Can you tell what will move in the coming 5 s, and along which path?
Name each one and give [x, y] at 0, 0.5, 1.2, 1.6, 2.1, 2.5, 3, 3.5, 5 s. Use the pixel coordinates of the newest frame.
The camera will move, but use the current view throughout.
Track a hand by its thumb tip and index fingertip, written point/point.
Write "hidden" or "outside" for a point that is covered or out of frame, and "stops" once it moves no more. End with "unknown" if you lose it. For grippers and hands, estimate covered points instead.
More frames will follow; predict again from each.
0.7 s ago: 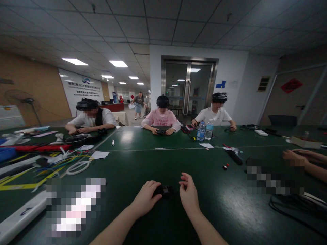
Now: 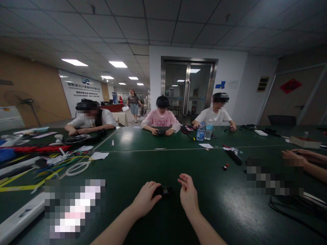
right hand: [183, 187]/[181, 175] [184, 189]/[180, 176] [168, 196]/[167, 191] [167, 195]/[165, 191] [167, 195]/[165, 191] [167, 195]/[164, 191] [167, 195]/[165, 191] [167, 195]/[165, 190] [171, 188]/[169, 184]

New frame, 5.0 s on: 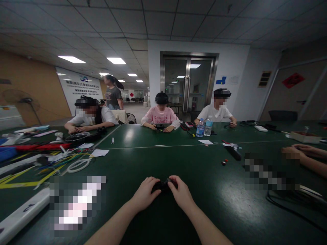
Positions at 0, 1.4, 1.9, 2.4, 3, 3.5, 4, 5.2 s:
right hand: [170, 183]/[168, 179] [169, 185]/[166, 179] [166, 191]/[164, 186] stops

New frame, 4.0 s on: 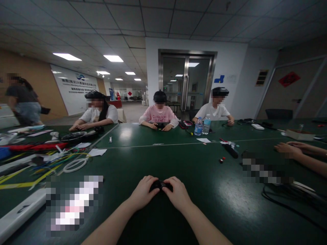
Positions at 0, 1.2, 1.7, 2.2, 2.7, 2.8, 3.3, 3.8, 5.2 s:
small mouse battery: hidden hidden hidden hidden [170, 175] [172, 174] [182, 170] [185, 168] hidden
right hand: [165, 188]/[163, 183] [164, 188]/[163, 184] [165, 188]/[163, 183] [165, 188]/[162, 184] [170, 179]/[169, 174] [172, 177]/[171, 172] [182, 172]/[183, 167] [184, 170]/[186, 166] [164, 189]/[162, 184]

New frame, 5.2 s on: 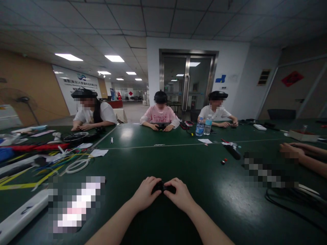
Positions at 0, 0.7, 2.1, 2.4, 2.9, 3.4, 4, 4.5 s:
small mouse battery: hidden hidden hidden hidden hidden [174, 177] [184, 171] [186, 169]
right hand: [165, 191]/[163, 186] [165, 189]/[165, 185] [167, 190]/[166, 186] [168, 190]/[166, 185] [168, 189]/[166, 184] [173, 180]/[173, 175] [185, 173]/[184, 169] [186, 172]/[187, 167]

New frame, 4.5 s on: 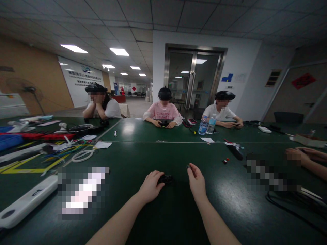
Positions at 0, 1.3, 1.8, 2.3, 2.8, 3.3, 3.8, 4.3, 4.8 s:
right hand: [189, 168]/[189, 164] [170, 180]/[168, 176] stops

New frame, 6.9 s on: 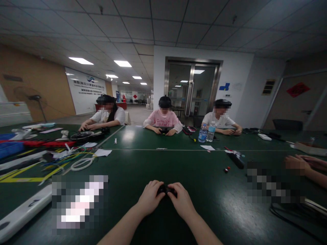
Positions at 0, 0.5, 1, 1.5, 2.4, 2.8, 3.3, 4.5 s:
small mouse battery: hidden hidden hidden [176, 181] [184, 178] [185, 178] [186, 176] [171, 185]
right hand: [170, 193]/[166, 187] [171, 193]/[166, 189] [171, 193]/[166, 188] [177, 185]/[175, 180] [185, 182]/[185, 175] [186, 181]/[186, 174] [185, 180]/[187, 173] [173, 188]/[172, 182]

